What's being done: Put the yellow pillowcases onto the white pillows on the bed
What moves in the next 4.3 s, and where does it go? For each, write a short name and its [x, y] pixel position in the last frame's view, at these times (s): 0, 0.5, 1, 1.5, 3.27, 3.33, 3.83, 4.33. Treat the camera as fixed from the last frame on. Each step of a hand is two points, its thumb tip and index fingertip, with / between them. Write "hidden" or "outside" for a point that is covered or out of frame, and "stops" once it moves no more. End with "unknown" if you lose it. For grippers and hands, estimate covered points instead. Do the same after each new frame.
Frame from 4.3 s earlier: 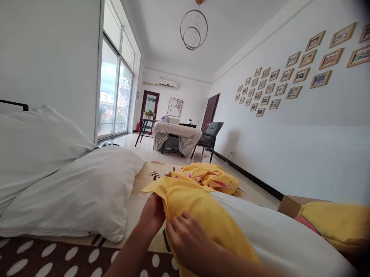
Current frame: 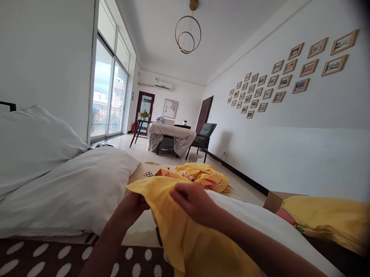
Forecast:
yellow pillowcase: [188, 231] [185, 227] [186, 226] [187, 228] [180, 218] [181, 218] [178, 224] [170, 213]
white pillow: [257, 227] [251, 223] [251, 224] [252, 225] [242, 229] [243, 229] [242, 216] [232, 211]
right hand: [168, 201]/[179, 212] [161, 195]/[167, 198] [162, 192]/[168, 198] [161, 195]/[165, 198] [156, 258]/[161, 258] [158, 259]/[163, 261] [155, 184]/[149, 183] [152, 179]/[153, 180]

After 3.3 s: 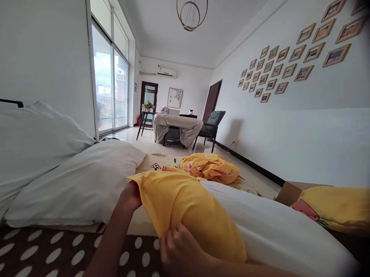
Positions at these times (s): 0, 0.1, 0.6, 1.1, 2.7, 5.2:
yellow pillowcase: [188, 212] [189, 211] [186, 220] [177, 207] [178, 211] [178, 199]
white pillow: [260, 227] [261, 227] [264, 216] [248, 207] [247, 208] [246, 212]
right hand: [164, 252]/[169, 252] [166, 253]/[171, 255] [159, 178]/[153, 177] [157, 172]/[158, 173] [161, 177]/[161, 181] [167, 233]/[172, 233]

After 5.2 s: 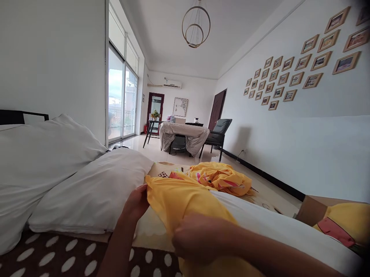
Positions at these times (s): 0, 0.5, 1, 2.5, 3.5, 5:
yellow pillowcase: [191, 209] [190, 212] [200, 205] [209, 204] [210, 203] [214, 206]
white pillow: [263, 227] [265, 221] [274, 220] [309, 227] [319, 233] [277, 234]
right hand: [181, 245]/[186, 246] [158, 175]/[166, 186] [175, 161]/[185, 170] [184, 157]/[193, 171] [187, 154]/[202, 166] [183, 171]/[178, 171]

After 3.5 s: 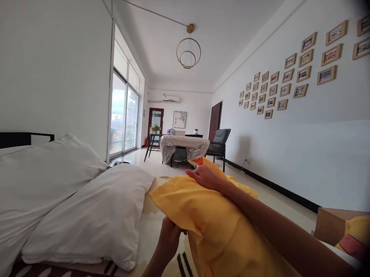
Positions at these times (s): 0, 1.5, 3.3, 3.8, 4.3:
yellow pillowcase: [211, 222] [215, 225] [214, 234] [202, 225] [203, 227]
white pillow: [324, 252] [282, 255] [284, 246] [286, 254] [286, 256]
left hand: [185, 223]/[185, 230] [194, 225]/[195, 213] [184, 226]/[181, 223] [161, 206]/[160, 221] [163, 215]/[160, 214]
right hand: [185, 170]/[201, 181] [182, 188]/[177, 188] [180, 217]/[179, 218] [155, 231]/[159, 228] [159, 239]/[161, 232]

